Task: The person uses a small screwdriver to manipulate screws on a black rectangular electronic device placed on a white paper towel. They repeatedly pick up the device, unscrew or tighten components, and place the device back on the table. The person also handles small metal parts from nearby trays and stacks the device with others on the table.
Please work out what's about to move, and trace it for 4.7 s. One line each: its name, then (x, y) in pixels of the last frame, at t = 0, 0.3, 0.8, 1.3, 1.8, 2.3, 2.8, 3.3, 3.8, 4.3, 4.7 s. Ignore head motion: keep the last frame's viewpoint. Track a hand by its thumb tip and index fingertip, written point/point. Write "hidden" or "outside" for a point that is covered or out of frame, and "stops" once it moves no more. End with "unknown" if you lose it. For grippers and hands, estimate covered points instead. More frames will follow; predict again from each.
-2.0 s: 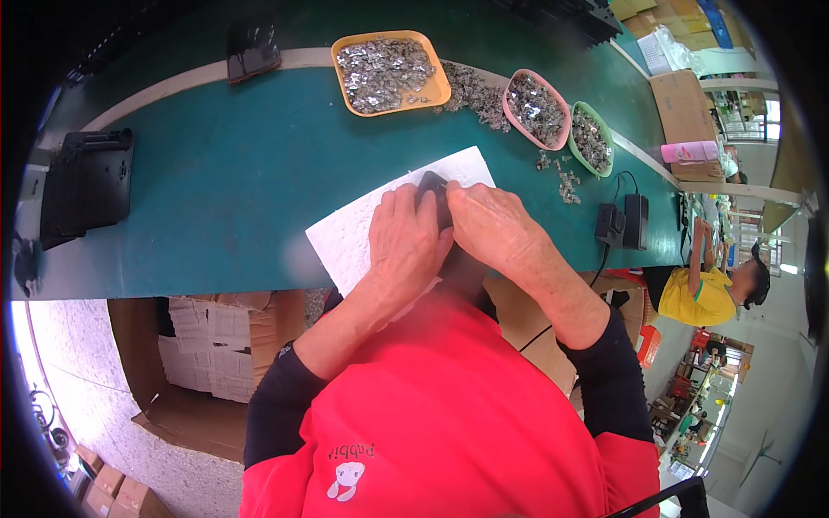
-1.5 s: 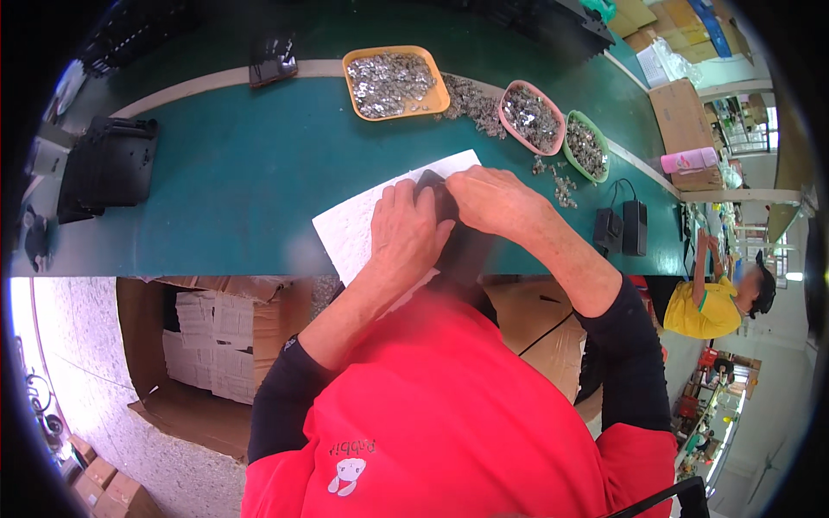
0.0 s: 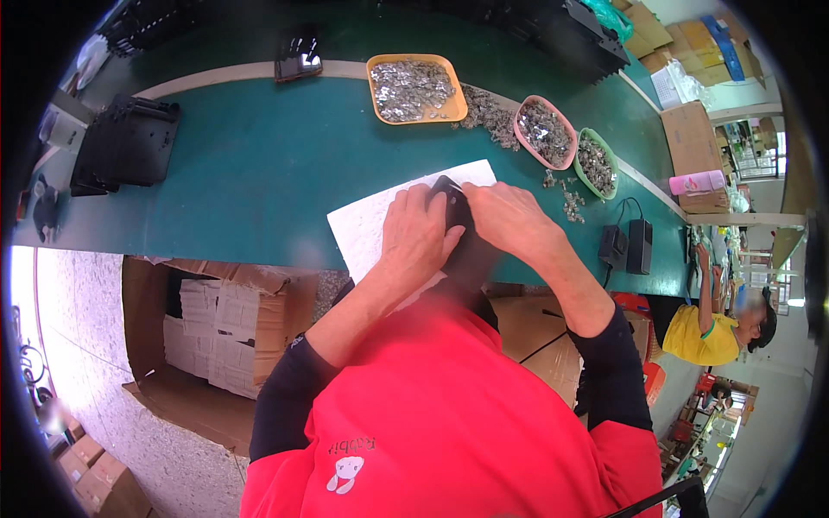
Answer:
black rectangular plastic panel: (464, 241) (460, 237) (437, 228) (442, 239) (446, 229) (448, 229) (434, 218) stops
small screwdriver: (461, 189) (488, 208) (501, 193) hidden hidden hidden hidden hidden (501, 179) (508, 201) (509, 207)
white foam pad: (404, 227) (404, 227) (412, 201) (403, 203) stops
small metal spring contact: hidden hidden hidden hidden hidden hidden hidden hidden (465, 194) (472, 217) (474, 225)
left hand: (454, 229)/(444, 196) (452, 229)/(440, 196) (450, 202)/(453, 195) (457, 203)/(457, 194) (471, 199)/(462, 200) (475, 204)/(464, 203) (489, 187)/(483, 176) (485, 194)/(479, 188) (454, 197)/(456, 190) (464, 217)/(462, 218) (466, 224)/(462, 229)
right hand: (479, 209)/(475, 199) (484, 217)/(480, 199) (495, 208)/(487, 209) (493, 139)/(496, 139) (500, 134)/(502, 132) (510, 134)/(513, 131) (504, 150)/(496, 151) (497, 176)/(488, 182) (474, 191)/(466, 189) (477, 213)/(475, 218) (480, 224)/(476, 225)

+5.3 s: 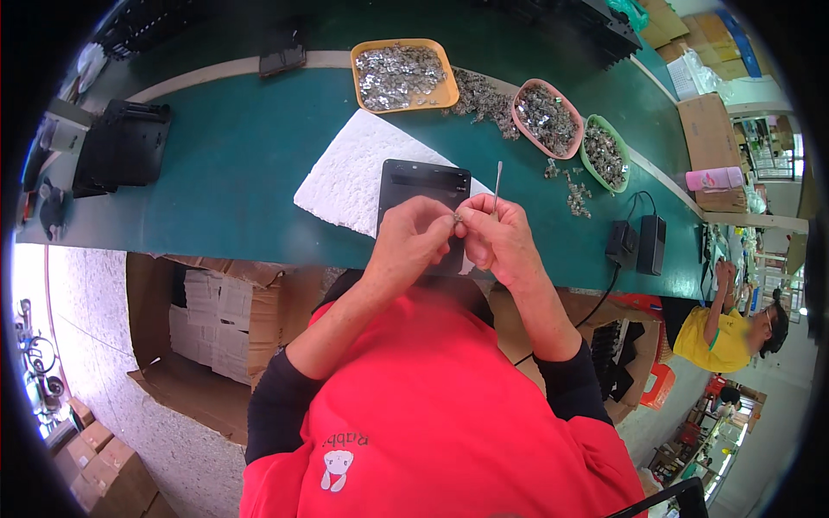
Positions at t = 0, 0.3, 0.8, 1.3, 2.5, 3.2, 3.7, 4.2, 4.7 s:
black rectangular plastic panel: (422, 214) (422, 214) (406, 225) (398, 231) (398, 232) (406, 236) (414, 240) (429, 241) (416, 237)
small screwdriver: (496, 197) (485, 191) (463, 173) (452, 179) (467, 183) (444, 195) (428, 181) (445, 175) (470, 178)
small metal spring contact: (456, 218) (441, 216) (403, 179) (396, 187) hidden hidden hidden hidden hidden
left hand: (450, 216)/(450, 226) (431, 214)/(432, 221) (396, 181)/(389, 185) (390, 183)/(380, 191) (404, 189)/(397, 175) (400, 193)/(403, 170) (404, 211)/(406, 172) (407, 199)/(410, 173) (411, 193)/(420, 164)
right hand: (462, 210)/(459, 216) (460, 202)/(457, 203) (448, 183)/(447, 179) (443, 188)/(443, 184) (446, 192)/(446, 193) (461, 207)/(459, 202) (428, 193)/(437, 199) (434, 191)/(443, 192) (456, 188)/(458, 183)

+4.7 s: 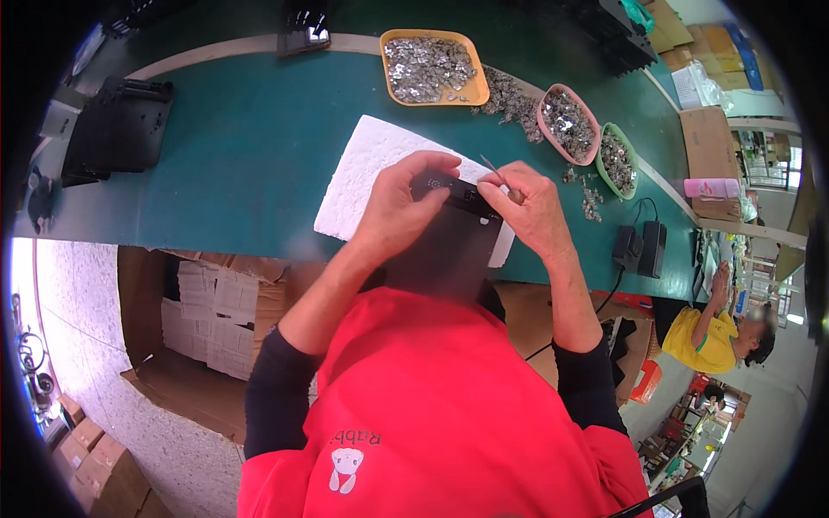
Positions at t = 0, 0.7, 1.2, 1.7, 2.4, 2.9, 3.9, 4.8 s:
black rectangular plastic panel: (443, 236) (404, 183) (397, 174) (407, 169) (401, 170) (403, 169) (404, 169) (415, 208)
small screwdriver: (501, 180) (505, 190) (480, 206) (451, 206) (478, 181) (459, 190) (501, 165) (478, 142)
left hand: (444, 192)/(454, 163) (329, 205)/(440, 139) (433, 232)/(440, 194) (437, 235)/(451, 216) (432, 229)/(449, 189) (432, 231)/(451, 199) (431, 226)/(448, 181) (386, 236)/(344, 197)
right hand: (488, 190)/(488, 184) (472, 191)/(471, 204) (452, 215)/(460, 219) (457, 210)/(458, 207) (465, 198)/(467, 204) (463, 200)/(466, 196) (472, 173)/(471, 172) (469, 158)/(468, 143)

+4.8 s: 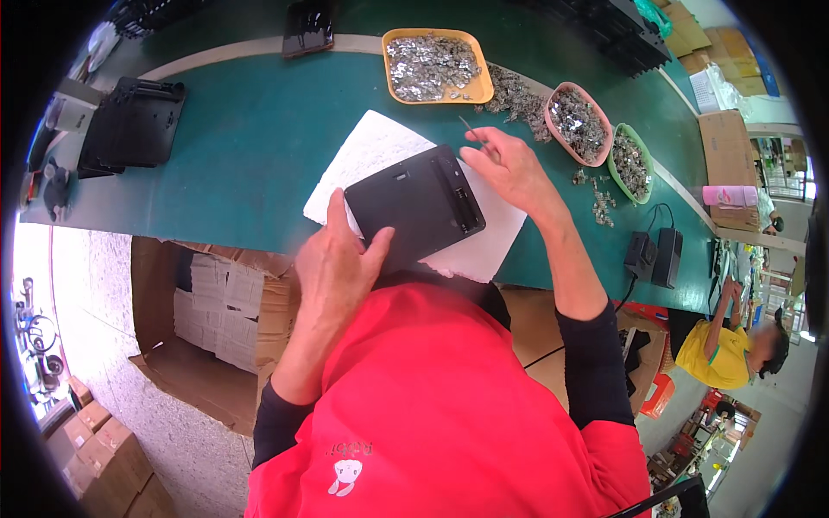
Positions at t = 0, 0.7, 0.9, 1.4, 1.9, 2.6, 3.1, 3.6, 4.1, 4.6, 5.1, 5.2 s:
small screwdriver: (479, 140) (473, 202) (473, 202) (473, 202) (474, 202) (480, 206) (471, 202) (462, 199) (459, 195) (460, 193) (465, 194) (479, 189)
left hand: (383, 236)/(343, 197) (444, 193)/(426, 153) (444, 194)/(426, 152) (444, 194)/(428, 152) (444, 193)/(428, 152) (444, 190)/(430, 155) (438, 183)/(424, 149) (435, 113)/(438, 101) (437, 105)/(437, 99) (438, 106)/(442, 100) (447, 110)/(444, 107) (453, 109)/(451, 106)
right hand: (470, 156)/(469, 142) (497, 230)/(476, 199) (495, 233)/(478, 201) (497, 231)/(477, 198) (495, 236)/(478, 201) (491, 235)/(476, 201) (493, 208)/(485, 201) (467, 211)/(468, 200) (465, 208)/(465, 204) (465, 209)/(466, 201) (473, 205)/(473, 197) (479, 203)/(478, 194)

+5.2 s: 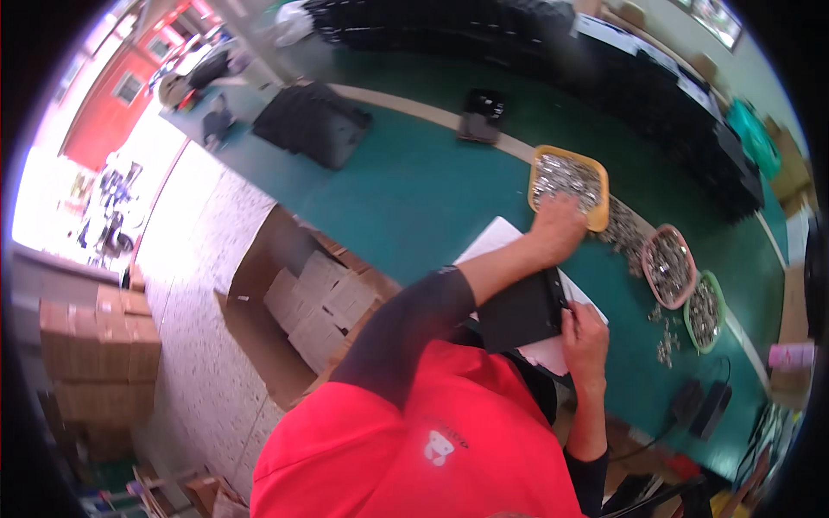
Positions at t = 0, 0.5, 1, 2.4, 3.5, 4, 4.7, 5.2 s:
small screwdriver: (571, 300) (573, 303) (570, 309) (550, 312) (558, 304) (559, 303) (556, 303) (580, 290)
small flat metal plate: hidden hidden (541, 251) (543, 305) (527, 264) hidden hidden hidden
left hand: (573, 227)/(572, 224) (569, 219)/(569, 219) (543, 247)/(545, 241) (538, 304)/(541, 306) (521, 264)/(526, 258) (523, 265)/(533, 260) (524, 272)/(541, 261) (521, 299)/(544, 273)
right hand: (567, 311)/(569, 304) (568, 310)/(570, 304) (559, 313)/(563, 308) (545, 315)/(549, 309) (554, 313)/(559, 317) (554, 311)/(559, 316) (552, 312)/(557, 317) (577, 304)/(580, 295)

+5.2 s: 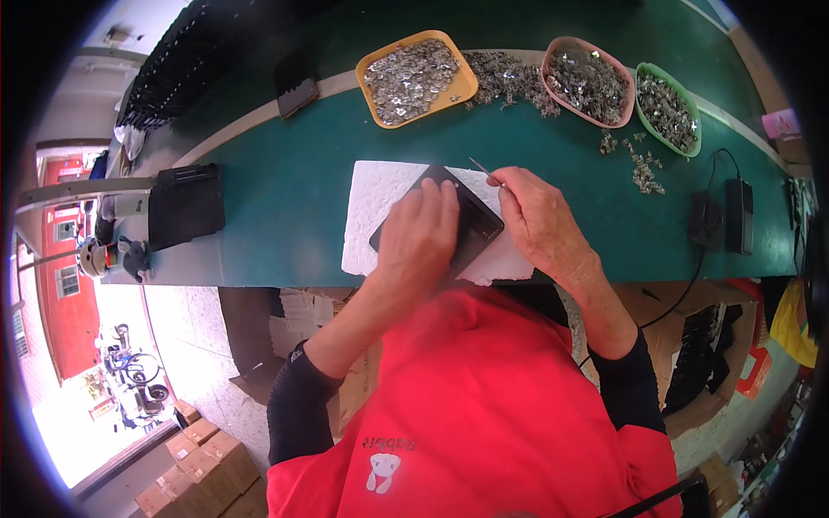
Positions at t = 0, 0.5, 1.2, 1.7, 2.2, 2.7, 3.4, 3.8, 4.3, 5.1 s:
black rectangular plastic panel: (438, 227) (440, 229) (441, 228) (442, 229) (446, 231) (426, 216) (396, 200) (390, 150) (446, 214) (416, 193)
small screwdriver: (491, 175) (453, 192) (455, 186) (454, 184) hidden hidden (447, 141) (447, 137) hidden hidden
left hand: (438, 224)/(442, 183) (442, 215)/(417, 177) (446, 215)/(423, 177) (449, 216)/(426, 176) (450, 217)/(430, 177) (420, 174)/(416, 161) (383, 153)/(372, 145) (389, 181)/(367, 155) (475, 246)/(470, 216) (448, 207)/(443, 195)
right hand: (497, 193)/(495, 180) (483, 213)/(460, 189) (476, 212)/(464, 187) (478, 212)/(463, 181) (468, 228)/(464, 216) (415, 200)/(418, 190) (460, 160)/(460, 166) (460, 157)/(458, 166) (448, 175)/(450, 173) (446, 210)/(442, 202)

